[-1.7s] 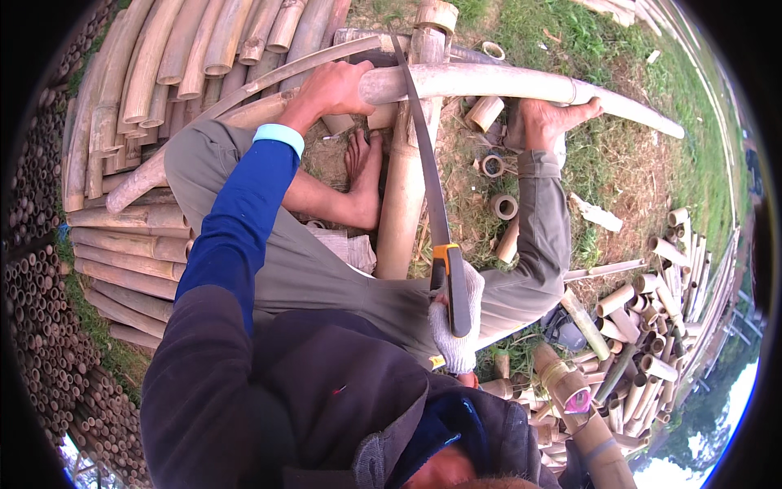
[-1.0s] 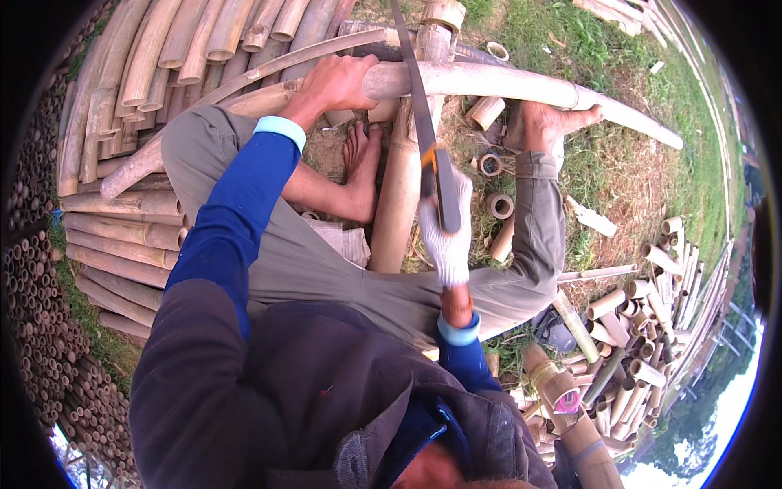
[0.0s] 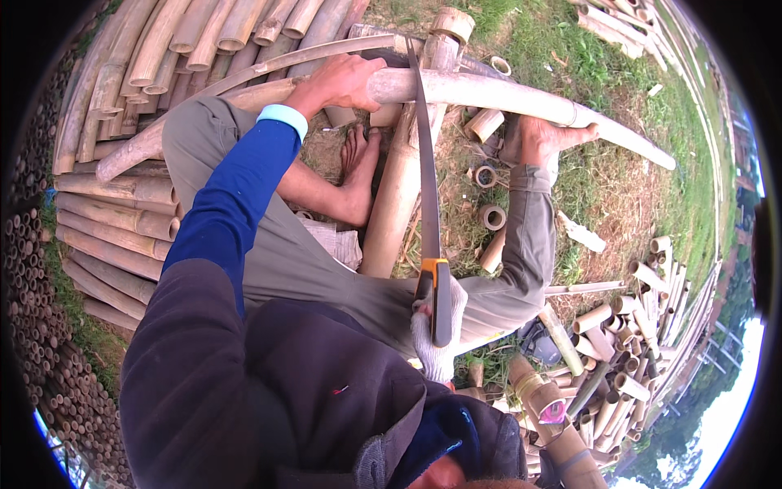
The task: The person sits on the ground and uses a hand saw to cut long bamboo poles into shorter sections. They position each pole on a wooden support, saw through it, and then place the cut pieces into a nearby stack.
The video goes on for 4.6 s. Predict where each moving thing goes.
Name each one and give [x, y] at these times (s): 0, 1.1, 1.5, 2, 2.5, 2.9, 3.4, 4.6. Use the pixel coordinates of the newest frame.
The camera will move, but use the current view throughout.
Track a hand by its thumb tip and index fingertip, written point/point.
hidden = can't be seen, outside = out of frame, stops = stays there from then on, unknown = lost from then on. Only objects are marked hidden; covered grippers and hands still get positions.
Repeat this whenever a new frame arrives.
hand saw with yellow and black handle: [430, 220] [426, 164] [432, 82] [426, 112] [425, 206] [426, 140] [425, 73] [426, 76]
long bamboo pole: [552, 106] [556, 103] [563, 113] [557, 108] [552, 105] [513, 92] [485, 85] [479, 86]
short bamboo section: [242, 99] [247, 94] [255, 84] [255, 90] [251, 94] [245, 91] [254, 89] [255, 86]
right hand: [417, 312]/[440, 273] [418, 245]/[440, 208] [414, 120]/[439, 101] [408, 176]/[434, 146] [418, 283]/[438, 244] [415, 212]/[442, 182] [408, 121]/[439, 100] [407, 124]/[438, 106]

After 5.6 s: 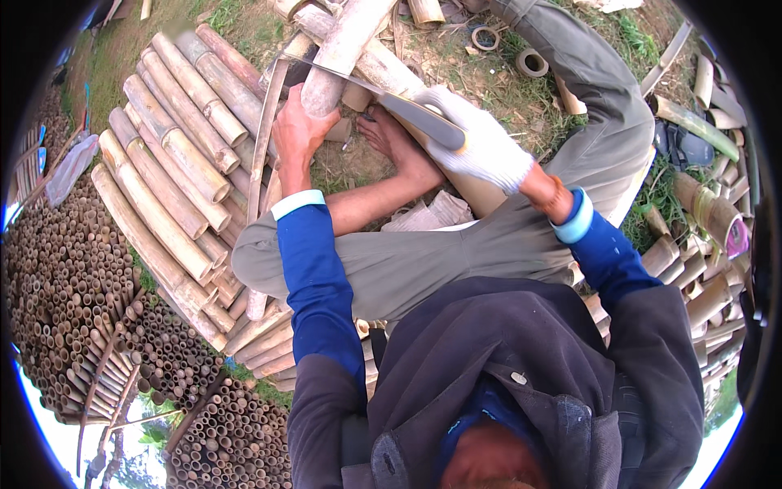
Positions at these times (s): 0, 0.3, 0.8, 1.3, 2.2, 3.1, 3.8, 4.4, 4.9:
hand saw with yellow and black handle: [369, 89] [351, 91] [338, 85] [361, 87] [391, 109] [403, 122] [366, 106] [365, 109] [364, 96]
long bamboo pole: [359, 22] [360, 25] [362, 10] outside outside stops
short bamboo section: [274, 196] [275, 203] [266, 200] [261, 205] [259, 208] [268, 197] [195, 238] [178, 410] [194, 480]
left hand: [338, 110]/[304, 86] [337, 116]/[302, 88] [336, 103]/[309, 86] [340, 101]/[322, 86] [341, 99]/[332, 82] [337, 98]/[316, 84] [197, 149]/[146, 138] [127, 465]/[131, 487] outside
right hand: [431, 147]/[421, 102] [393, 147]/[386, 106] [386, 138]/[368, 91] [414, 139]/[403, 99] [457, 177]/[450, 133] [464, 190]/[456, 142] [438, 172]/[420, 137] [444, 176]/[418, 149] [448, 164]/[421, 136]

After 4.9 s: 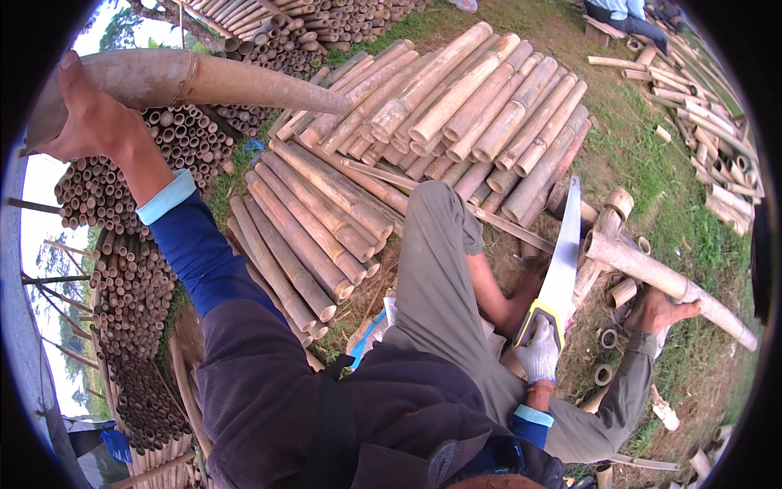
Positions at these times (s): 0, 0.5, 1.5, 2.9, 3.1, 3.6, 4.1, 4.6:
hand saw with yellow and black handle: [562, 269] [560, 274] [559, 268] [673, 468] [648, 456] [607, 436] [596, 431] [600, 423]
long bamboo pole: [676, 285] [676, 285] [676, 285] [676, 285] [676, 285] [672, 285] [679, 287] [676, 268]
short bamboo section: [195, 78] [198, 99] [296, 216] [304, 219] [304, 219] [304, 219] hidden hidden
right hand: [520, 340]/[539, 315] [525, 347]/[543, 320] [531, 349]/[546, 320] outside [590, 459]/[606, 465] [539, 418]/[551, 422] [534, 413]/[550, 421] [538, 408]/[557, 415]

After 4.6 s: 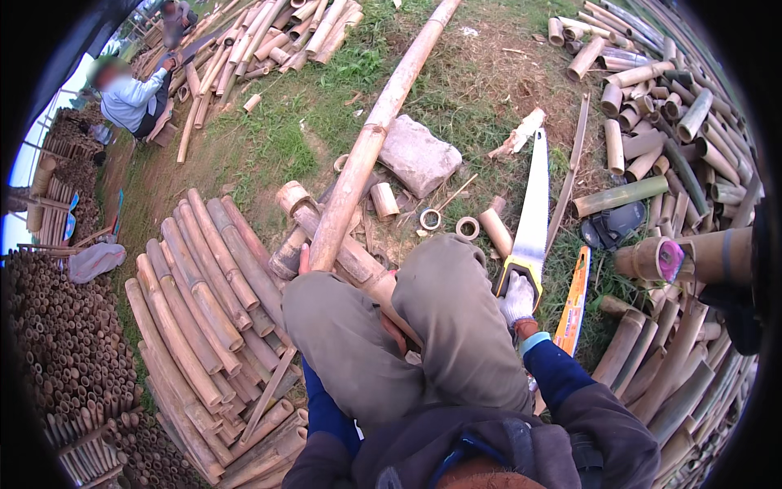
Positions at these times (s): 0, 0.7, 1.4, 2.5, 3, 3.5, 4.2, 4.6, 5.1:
long bamboo pole: [379, 125] [388, 125] [390, 127] [392, 128] [390, 125] [391, 125] [391, 126] [394, 121] [396, 118]
left hand: [312, 260]/[319, 254] [311, 244]/[338, 263] [306, 247]/[331, 258] [306, 256]/[327, 260] [305, 255]/[325, 259] [306, 253]/[324, 257] [309, 247]/[319, 252] [350, 217]/[324, 202] [363, 234]/[330, 209]

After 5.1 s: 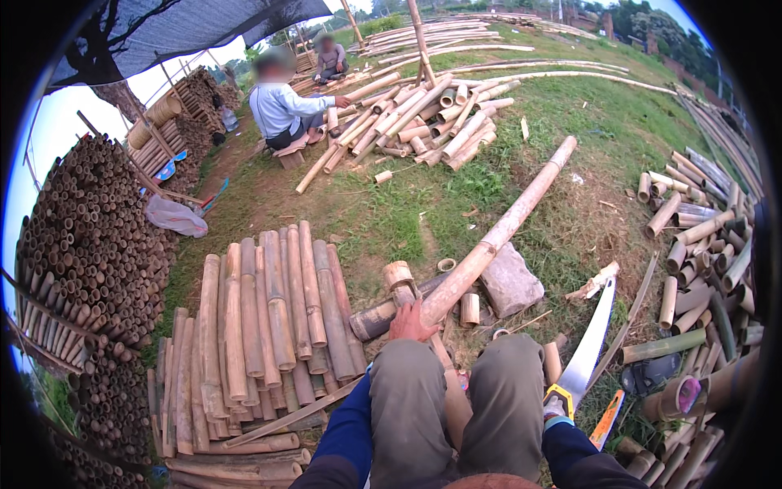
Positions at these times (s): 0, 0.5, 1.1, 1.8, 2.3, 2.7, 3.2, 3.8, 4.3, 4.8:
long bamboo pole: [494, 241] [496, 242] [495, 244] [490, 244] [493, 242] [494, 244] [501, 240] [497, 243] [485, 253] [474, 262]
left hand: [438, 329]/[418, 298] [438, 328]/[420, 299] [437, 329]/[417, 300] [435, 329]/[416, 300] [437, 328]/[418, 299] [438, 329]/[418, 300] [440, 328]/[421, 299] [438, 329]/[419, 300] [420, 347]/[401, 318] [390, 372]/[373, 341]

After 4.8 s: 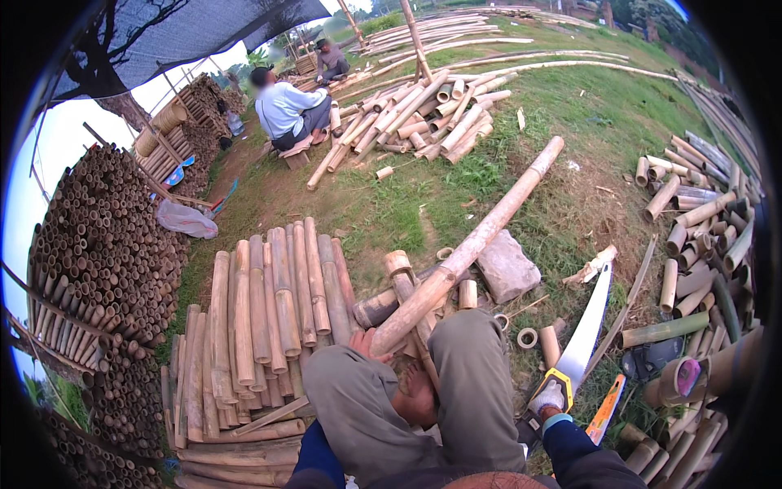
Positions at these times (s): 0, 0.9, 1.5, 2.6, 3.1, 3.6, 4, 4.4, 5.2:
hand saw with yellow and black handle: [582, 336] [581, 340] [579, 342] [557, 301] stops
long bamboo pole: [467, 253] [465, 257] [461, 261] [452, 280] stops
thin bamboo measuring stick: [274, 416] [274, 416] [274, 416] [328, 412] [323, 422] [370, 371] [441, 296] [472, 251] [470, 235]
left hand: [386, 360]/[369, 331] [386, 360]/[369, 335] [382, 364]/[366, 338] [354, 413]/[343, 399] [341, 424]/[334, 419] [400, 383]/[387, 371] [405, 381]/[396, 378] [455, 331]/[441, 309] [437, 305]/[434, 285]
right hand: [535, 395]/[547, 385] [534, 396]/[545, 387] [526, 405]/[546, 395] [458, 307]/[431, 289] [419, 366]/[398, 347] [436, 344]/[431, 335] [486, 261]/[487, 240] [447, 316]/[449, 331] [488, 228]/[490, 228]

